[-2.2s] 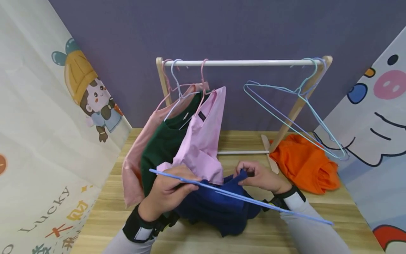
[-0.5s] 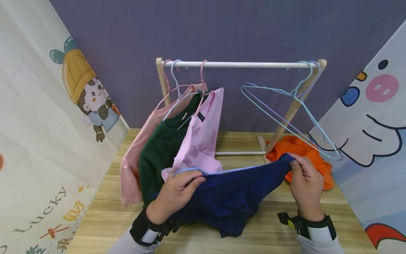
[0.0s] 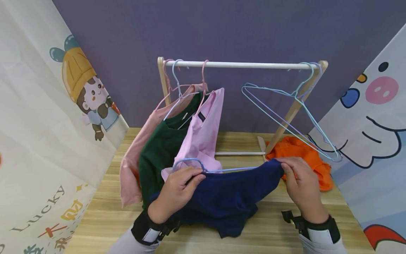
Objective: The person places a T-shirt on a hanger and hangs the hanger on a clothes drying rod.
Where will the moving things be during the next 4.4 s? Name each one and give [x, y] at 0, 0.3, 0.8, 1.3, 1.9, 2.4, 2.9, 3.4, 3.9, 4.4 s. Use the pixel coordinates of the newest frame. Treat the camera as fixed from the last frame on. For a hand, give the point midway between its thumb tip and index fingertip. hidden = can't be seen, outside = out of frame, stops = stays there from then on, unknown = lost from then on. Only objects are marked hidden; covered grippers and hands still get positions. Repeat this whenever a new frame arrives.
navy blue T-shirt: [225, 198] [223, 197] [221, 203] [224, 207] [227, 209] [234, 197] [248, 186] [248, 184] [248, 196] [243, 192]
blue hanger: [216, 171] [214, 170] [216, 176] [224, 185] [228, 179] [249, 166] [290, 148] [304, 152] [266, 163] [247, 154]
left hand: [206, 177] [206, 176] [210, 180] [223, 190] [226, 186] [219, 173] [198, 158] [190, 156] [224, 170] [217, 169]
right hand: [283, 162] [275, 167] [264, 178] [256, 177] [238, 186] [264, 173] [300, 158] [312, 161] [281, 172] [284, 164]

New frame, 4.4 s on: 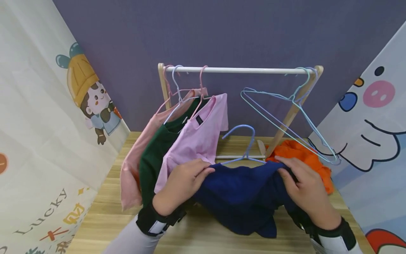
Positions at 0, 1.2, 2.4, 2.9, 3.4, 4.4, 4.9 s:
navy blue T-shirt: [241, 194] [238, 198] [247, 193] [265, 166] [259, 159] [238, 164] [229, 174]
blue hanger: [245, 157] [241, 158] [285, 158] [313, 130] [295, 107] [248, 88] [230, 90]
lilac T-shirt on pink hanger: [193, 138] [193, 138] [193, 138] [185, 148] [190, 159] stops
left hand: [215, 171] [211, 173] [191, 163] [177, 149] [185, 155] stops
right hand: [281, 166] [282, 175] [316, 182] [333, 171] [305, 159] [249, 120] [226, 117]

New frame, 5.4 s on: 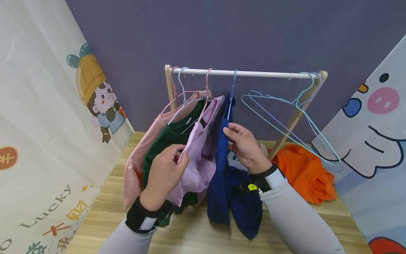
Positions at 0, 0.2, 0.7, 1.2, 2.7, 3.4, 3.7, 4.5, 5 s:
navy blue T-shirt: [230, 176] [228, 176] [219, 165] stops
orange T-shirt: [306, 173] [306, 173] [306, 173] [297, 170] [302, 197] [262, 209] [252, 204] stops
right hand: [226, 128] [226, 129] [245, 143] [293, 158] [295, 193] [251, 208] [237, 203] [235, 201] [246, 182]

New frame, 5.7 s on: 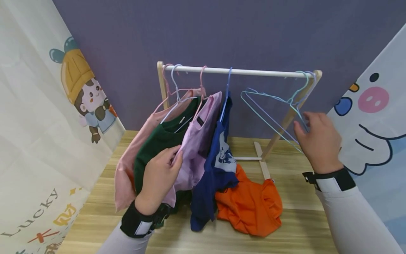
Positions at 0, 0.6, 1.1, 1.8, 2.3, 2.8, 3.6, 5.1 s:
orange T-shirt: [250, 202] [250, 202] [250, 202] [250, 202] [250, 202] [253, 201] [255, 205] [234, 198]
mint green wire hanger: [288, 112] [290, 113] [295, 115] [277, 176] [275, 180] [276, 179] [276, 180] [288, 175]
lilac T-shirt on pink hanger: [194, 147] [195, 147] [194, 147] [195, 145] [200, 141] [191, 142] stops
left hand: [183, 150] [184, 151] [183, 151] [181, 150] [193, 153] [267, 204] [258, 191] [214, 181]
right hand: [306, 118] [306, 118] [310, 126] [292, 186] [290, 190] [290, 190] [289, 191] [301, 190]

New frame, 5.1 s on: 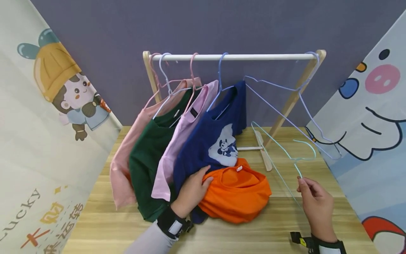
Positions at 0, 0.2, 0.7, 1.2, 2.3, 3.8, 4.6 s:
orange T-shirt: [235, 192] [236, 192] [237, 192] [238, 194] [234, 200] [230, 199] [229, 203]
mint green wire hanger: [290, 167] [291, 171] [307, 188] [298, 191] [245, 185] [228, 180] [228, 181]
left hand: [214, 175] [215, 178] [216, 175] [220, 181] [232, 187] [216, 182] [216, 181]
right hand: [304, 181] [309, 183] [334, 200] [326, 201] [267, 192] [257, 175] [245, 195]

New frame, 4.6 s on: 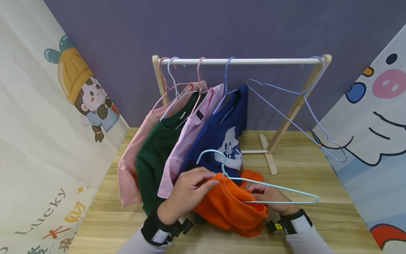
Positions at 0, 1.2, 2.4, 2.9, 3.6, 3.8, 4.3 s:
orange T-shirt: [233, 205] [235, 193] [232, 196] [235, 202] [236, 196] [237, 198] [238, 199]
mint green wire hanger: [233, 182] [219, 160] [229, 160] [235, 165] [254, 157] [259, 157] [263, 160]
left hand: [221, 182] [207, 167] [222, 168] [228, 172] [216, 171] [213, 171] [210, 173]
right hand: [250, 197] [298, 166] [263, 166] [249, 172] [273, 164] [278, 164] [281, 167]

